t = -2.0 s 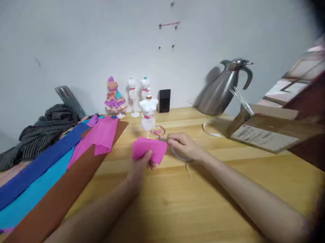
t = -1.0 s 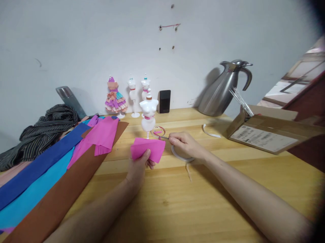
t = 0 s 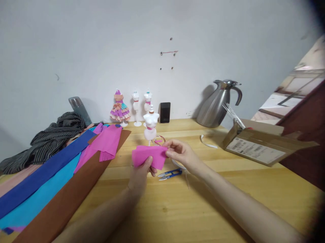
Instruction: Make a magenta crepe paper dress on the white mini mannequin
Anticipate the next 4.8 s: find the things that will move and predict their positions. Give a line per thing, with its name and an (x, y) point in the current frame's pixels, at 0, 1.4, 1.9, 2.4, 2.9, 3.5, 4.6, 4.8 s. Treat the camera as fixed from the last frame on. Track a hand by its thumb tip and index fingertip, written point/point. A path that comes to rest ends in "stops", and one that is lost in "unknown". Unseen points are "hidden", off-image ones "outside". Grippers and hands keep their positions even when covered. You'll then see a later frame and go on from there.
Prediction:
blue thread snips: (170, 174) (173, 144) (171, 152) (172, 148) (176, 143) (169, 147) stops
left hand: (152, 155)/(153, 164) (150, 155)/(147, 157) (152, 157)/(149, 160) unknown
right hand: (165, 152)/(164, 150) (172, 144)/(168, 149) (172, 152)/(171, 159) (174, 148)/(171, 154) (172, 141)/(171, 148) (167, 145)/(171, 154) stops

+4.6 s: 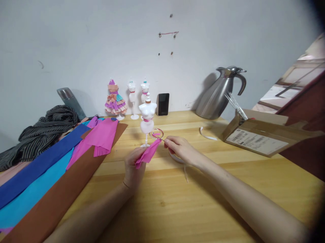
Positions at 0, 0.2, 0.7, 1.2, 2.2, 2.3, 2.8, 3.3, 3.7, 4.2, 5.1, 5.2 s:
folded magenta crepe paper piece: (149, 153) (149, 153) (149, 153) (149, 153) (149, 153) (149, 153) (147, 149) (150, 151) (152, 154) (153, 151) (155, 146) (153, 145)
blue thread snips: (166, 142) (166, 142) (165, 142) (166, 142) (166, 142) (166, 142) (168, 141) (156, 178) stops
left hand: (148, 155)/(150, 161) (148, 156)/(150, 162) (149, 155)/(150, 162) (148, 156)/(150, 162) (147, 156)/(149, 162) (148, 156)/(149, 163) (148, 151)/(148, 162) (152, 152)/(150, 159) (155, 153)/(153, 157) (157, 153)/(156, 162) (142, 133)/(139, 136) (140, 133)/(138, 134)

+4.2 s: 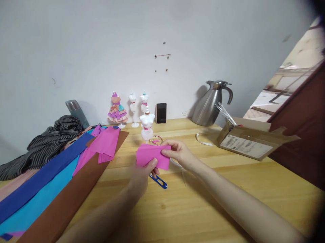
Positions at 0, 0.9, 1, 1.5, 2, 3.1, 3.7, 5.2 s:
folded magenta crepe paper piece: (153, 156) (155, 151) (153, 150) (154, 148) (152, 151) (150, 131) (149, 129) (145, 128)
left hand: (157, 158)/(156, 167) (144, 141)/(142, 143) (143, 140)/(141, 141) (140, 141)/(143, 138) (142, 142)/(140, 141) (136, 127)/(134, 126) (134, 127)/(137, 122) (136, 125)/(136, 124)
right hand: (160, 152)/(162, 152) (158, 144)/(155, 143) (157, 145)/(153, 143) (160, 138)/(165, 146) (160, 145)/(163, 144) (165, 123)/(164, 125) (169, 120)/(166, 123) (161, 121)/(156, 120)

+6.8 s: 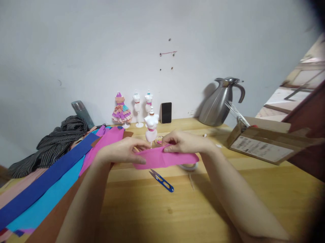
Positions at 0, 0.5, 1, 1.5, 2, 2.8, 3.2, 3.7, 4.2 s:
folded magenta crepe paper piece: (160, 158) (159, 162) (154, 163) (117, 142) (123, 141) (147, 149) (149, 146) (150, 149) (154, 151)
blue thread snips: (161, 181) (161, 181) (161, 181) (166, 189) (143, 180) (172, 133) (172, 131) (170, 130) (169, 131)
left hand: (145, 161)/(155, 151) (157, 161)/(151, 167) (155, 154)/(155, 159) (121, 126)/(121, 131) (124, 123)/(123, 126) (147, 129)/(148, 138) (151, 130)/(146, 139) (141, 122)/(145, 130) (154, 136)/(151, 137)
right hand: (164, 151)/(170, 153) (169, 137)/(169, 139) (173, 174)/(178, 175) (166, 188)/(160, 185) (153, 182)/(148, 181) (157, 140)/(162, 140) (159, 136)/(164, 142) (159, 136)/(166, 140) (158, 137)/(168, 141)

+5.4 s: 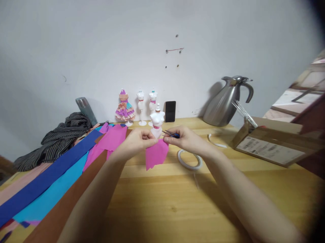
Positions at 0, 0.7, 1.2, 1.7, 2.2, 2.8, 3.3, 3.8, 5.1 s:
folded magenta crepe paper piece: (157, 153) (163, 153) (161, 152) (160, 150) (159, 151) (156, 149) (149, 143) (151, 143) (156, 143)
blue thread snips: (173, 134) (174, 131) (175, 130) (179, 127) (176, 131) (179, 126) (179, 136) (178, 137) (175, 136)
left hand: (158, 143)/(155, 146) (163, 146)/(160, 148) (163, 141)/(162, 144) (164, 138)/(165, 142) (165, 137)/(165, 143) (162, 137)/(162, 141) (152, 131)/(153, 133) (156, 133)/(156, 137) (159, 138)/(156, 145)
right hand: (162, 139)/(172, 144) (164, 139)/(175, 143) (166, 136)/(174, 142) (168, 133)/(177, 140) (165, 137)/(173, 143) (176, 127)/(174, 137) (175, 131)/(173, 143) (172, 130)/(173, 144) (167, 142)/(159, 139)

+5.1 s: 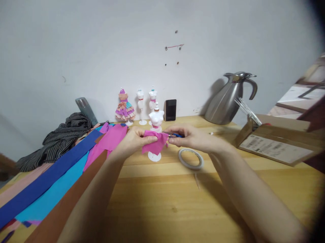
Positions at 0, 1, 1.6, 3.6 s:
folded magenta crepe paper piece: (155, 142) hidden (153, 143) (164, 154)
blue thread snips: (174, 135) (175, 137) (178, 134) (194, 136)
right hand: (166, 142)/(158, 138) (168, 133)/(171, 143) (171, 127)/(169, 141) (190, 135)/(184, 130)

